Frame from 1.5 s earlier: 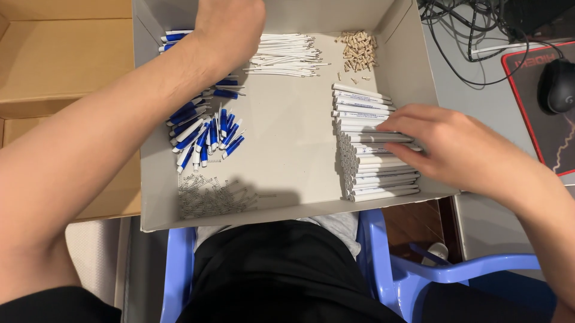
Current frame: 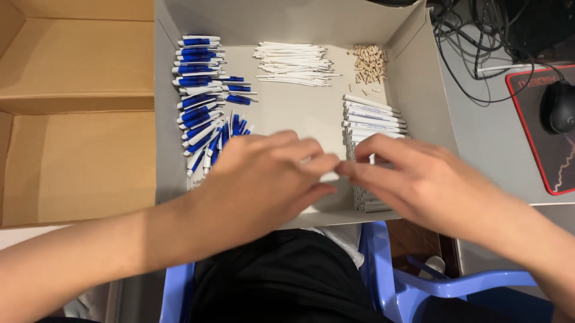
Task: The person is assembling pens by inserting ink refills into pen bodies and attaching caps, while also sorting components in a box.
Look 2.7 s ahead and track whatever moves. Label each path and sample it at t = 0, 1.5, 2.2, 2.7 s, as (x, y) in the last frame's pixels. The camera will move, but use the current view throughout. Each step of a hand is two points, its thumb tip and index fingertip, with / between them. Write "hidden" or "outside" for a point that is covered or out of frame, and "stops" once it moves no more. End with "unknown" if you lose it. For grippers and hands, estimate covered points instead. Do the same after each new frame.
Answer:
left hand: (332, 184)/(318, 170) (135, 169)/(155, 180) (204, 133)/(201, 124) (309, 183)/(317, 159)
right hand: (359, 179)/(344, 166) (398, 181)/(386, 155) (399, 168)/(400, 159) (360, 180)/(354, 177)

